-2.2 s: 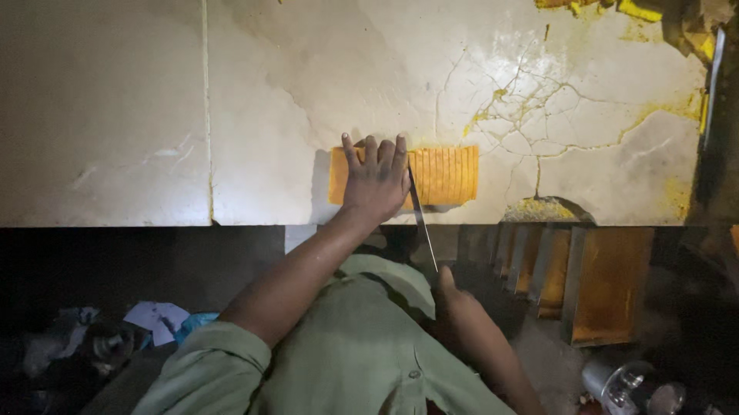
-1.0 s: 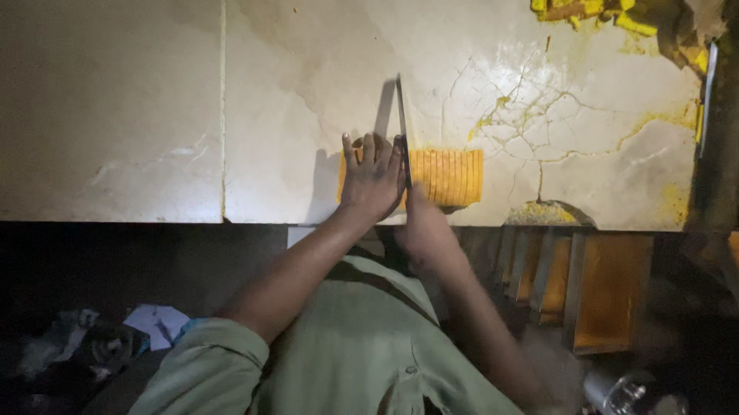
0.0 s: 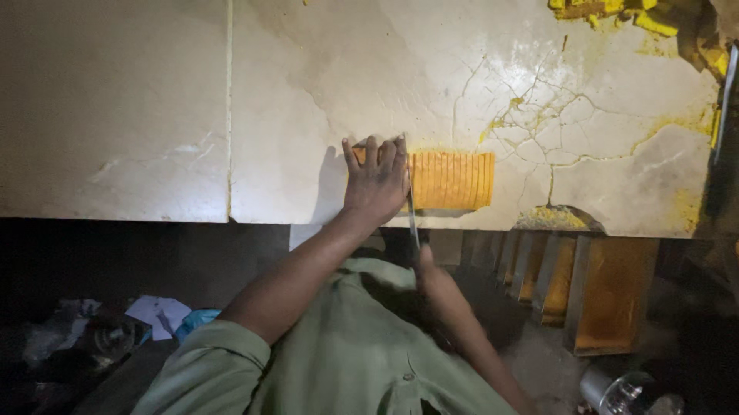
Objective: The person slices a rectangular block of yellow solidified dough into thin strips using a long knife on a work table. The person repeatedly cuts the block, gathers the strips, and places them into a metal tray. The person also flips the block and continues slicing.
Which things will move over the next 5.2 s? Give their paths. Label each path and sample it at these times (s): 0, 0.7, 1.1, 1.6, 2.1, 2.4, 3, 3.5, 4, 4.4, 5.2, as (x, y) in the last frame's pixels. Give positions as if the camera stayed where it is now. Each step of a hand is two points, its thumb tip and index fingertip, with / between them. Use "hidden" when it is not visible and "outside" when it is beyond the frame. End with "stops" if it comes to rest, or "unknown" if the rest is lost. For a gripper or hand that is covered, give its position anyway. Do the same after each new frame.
long knife with wooden handle: (413, 225) (413, 230) (398, 144) (398, 182) (409, 235) (396, 175) (391, 203) (402, 241) (378, 150) (383, 197) (379, 170)
left hand: (404, 177)/(396, 140) (401, 175)/(395, 137) (392, 163)/(388, 129) (392, 171)/(384, 132) (390, 176)/(387, 138) (388, 172)/(384, 133) (384, 175)/(378, 134) (381, 175)/(374, 134) (374, 169)/(368, 130) (375, 173)/(368, 130) (366, 168)/(364, 128)
right hand: (414, 270)/(423, 261) (422, 258)/(422, 285) (388, 210)/(408, 167) (397, 240)/(411, 204) (398, 325)/(422, 293) (390, 239)/(407, 204) (387, 271)/(404, 241) (391, 301)/(408, 283) (376, 224)/(389, 194) (380, 256)/(394, 222) (375, 237)/(390, 197)

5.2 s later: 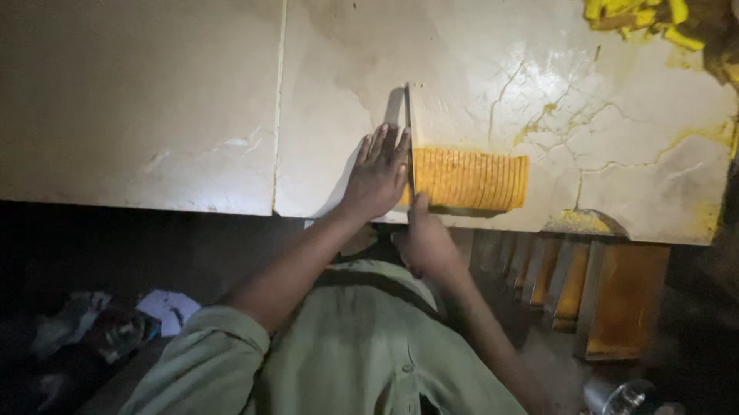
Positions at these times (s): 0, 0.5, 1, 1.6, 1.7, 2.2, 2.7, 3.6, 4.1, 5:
long knife with wooden handle: (412, 171) (414, 232) (404, 156) (405, 237) (397, 219) (464, 167) (530, 156) outside (417, 90) (682, 158)
narrow sliced yellow cake loaf: (457, 179) (457, 179) (457, 179) (457, 179) (457, 179) (457, 179) (457, 179) outside outside hidden
yellow cake end slice: hidden hidden hidden hidden hidden (362, 152) (416, 40) outside stops
left hand: (404, 168)/(405, 128) (401, 172)/(399, 134) (389, 170)/(383, 136) (392, 175)/(394, 136) (391, 176)/(391, 137) (379, 191)/(381, 153) (429, 144)/(429, 90) (55, 66)/outside (175, 93)/(129, 61) (571, 222)/(579, 183)
right hand: (406, 236)/(422, 197) (418, 267)/(402, 288) (389, 220)/(407, 198) (392, 303)/(407, 281) (392, 273)/(400, 261) (436, 239)/(456, 217) (521, 217)/(529, 203) (202, 48)/(186, 22) (462, 120)/(461, 101) (606, 293)/(603, 299)

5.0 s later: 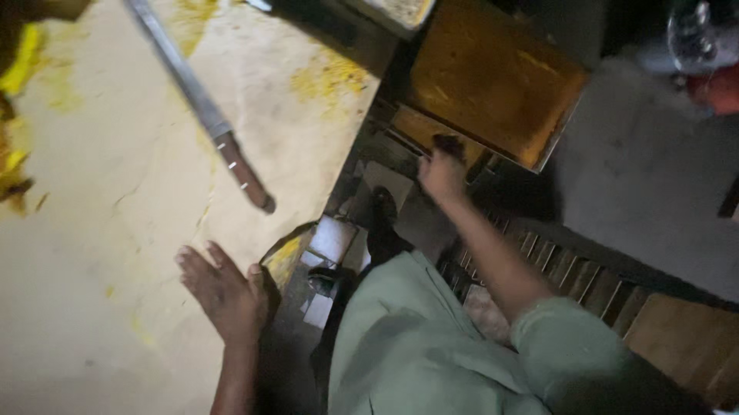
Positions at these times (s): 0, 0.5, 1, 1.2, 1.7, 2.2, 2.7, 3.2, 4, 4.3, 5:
rectangular metal baking tray: (430, 136) (417, 156) (409, 336) outside (115, 368) (119, 376) (123, 384) (84, 401) stops
large yellow cake slab: (427, 129) (417, 149) (320, 219) (265, 260) (113, 371) (118, 377) (122, 383) (77, 414) (77, 414) (77, 414) (72, 404)
long thin metal blade: outside outside outside outside outside outside outside (142, 126) (2, 236) outside (150, 254)
left hand: (253, 262)/(204, 243) (254, 272)/(215, 240) (318, 354)/(265, 301) outside/(211, 367) (93, 384)/(75, 390) unknown
right hand: (416, 155)/(428, 153) (446, 146)/(455, 135) (486, 290)/(501, 291) outside/(369, 392) (237, 357)/(220, 342) outside (246, 15)/outside (133, 197)/(142, 187) (18, 327)/(22, 346) (57, 212)/(72, 191) (150, 248)/(113, 214)

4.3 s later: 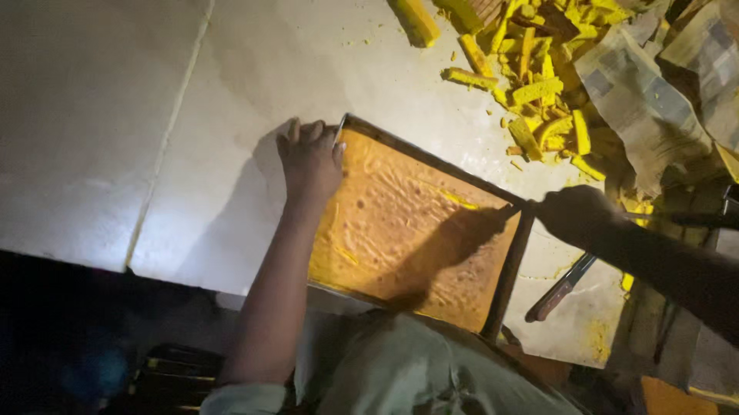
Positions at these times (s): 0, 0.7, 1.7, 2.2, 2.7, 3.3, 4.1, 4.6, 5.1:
rectangular metal baking tray: (413, 228) (411, 228) (424, 234) (426, 244) (422, 241) (415, 241) (411, 246) (423, 249) (468, 223)
large yellow cake slab: (412, 231) (411, 223) (419, 233) (423, 245) (420, 242) (410, 239) (412, 247) (418, 247) (464, 245)
long thin metal blade: (618, 216) (532, 271) (463, 326) (509, 367) (524, 354) (324, 277) (460, 326) (667, 267) (667, 267)
left hand: (341, 147)/(333, 129) (344, 157)/(357, 134) (311, 194)/(302, 179) (317, 191)/(308, 178) (314, 220)/(303, 214) (336, 141)/(337, 134) (331, 152)/(331, 147) (331, 143)/(317, 146) (289, 164)/(274, 156)
right hand: (535, 211)/(542, 216) (524, 275)/(532, 242) (378, 307)/(349, 275) (403, 340)/(393, 321) (498, 350)/(472, 318) (326, 211)/(325, 183) (444, 319)/(454, 287) (573, 257)/(589, 252) (557, 261)/(554, 255)

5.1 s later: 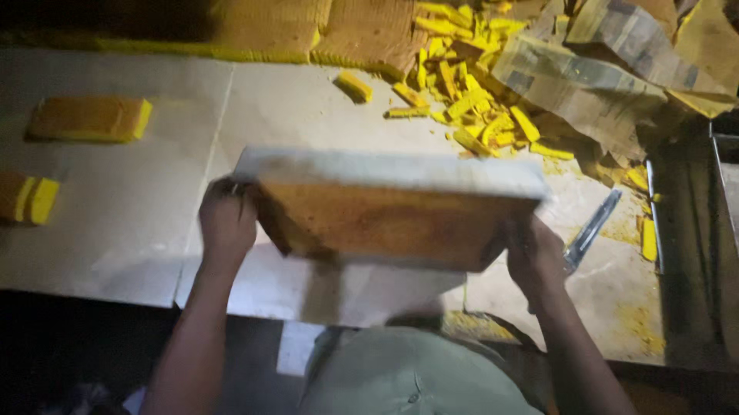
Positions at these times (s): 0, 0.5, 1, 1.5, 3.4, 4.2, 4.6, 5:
rectangular metal baking tray: (387, 207) (356, 230) (360, 241) (352, 244) hidden hidden hidden hidden
large yellow cake slab: (387, 225) hidden hidden hidden (349, 233) stops
large newspaper liner sheet: hidden hidden hidden hidden (352, 234) (358, 235) (363, 244) (490, 248)
left hand: (254, 197)/(249, 196) (246, 235)/(249, 217) (260, 218)/(278, 213) (258, 217)/(272, 219) (310, 229)/(307, 218) (280, 190)/(280, 186) (355, 272)/(353, 268) (392, 303)/(391, 286)
right hand: (506, 232)/(506, 229) (453, 271)/(461, 267) (464, 255)/(464, 249) (444, 250)/(454, 236) (616, 273)/(643, 272) (438, 235)/(457, 231) (367, 258)/(357, 237) (555, 207)/(548, 211)

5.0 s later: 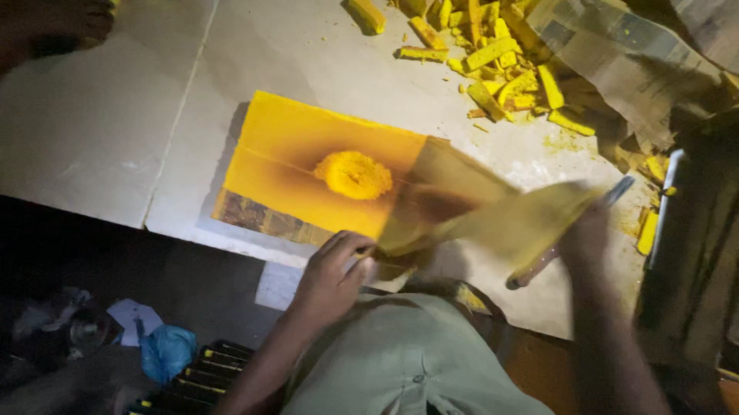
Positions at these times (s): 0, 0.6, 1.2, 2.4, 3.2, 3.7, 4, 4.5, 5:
large yellow cake slab: (344, 184) (344, 184) (344, 184) (344, 184) (351, 185) (337, 138) stops
large newspaper liner sheet: (485, 219) hidden hidden (624, 50) stops
narrow newspaper liner strip: (294, 228) (332, 237) (349, 244) hidden hidden hidden hidden hidden hidden
left hand: (367, 263)/(370, 244) (271, 242)/(270, 225) (239, 203)/(234, 197) (384, 303)/(385, 279) (254, 195)/(286, 182) (250, 149)/(245, 138) (299, 207)/(269, 181) (317, 222)/(322, 201) (278, 102)/(272, 66)

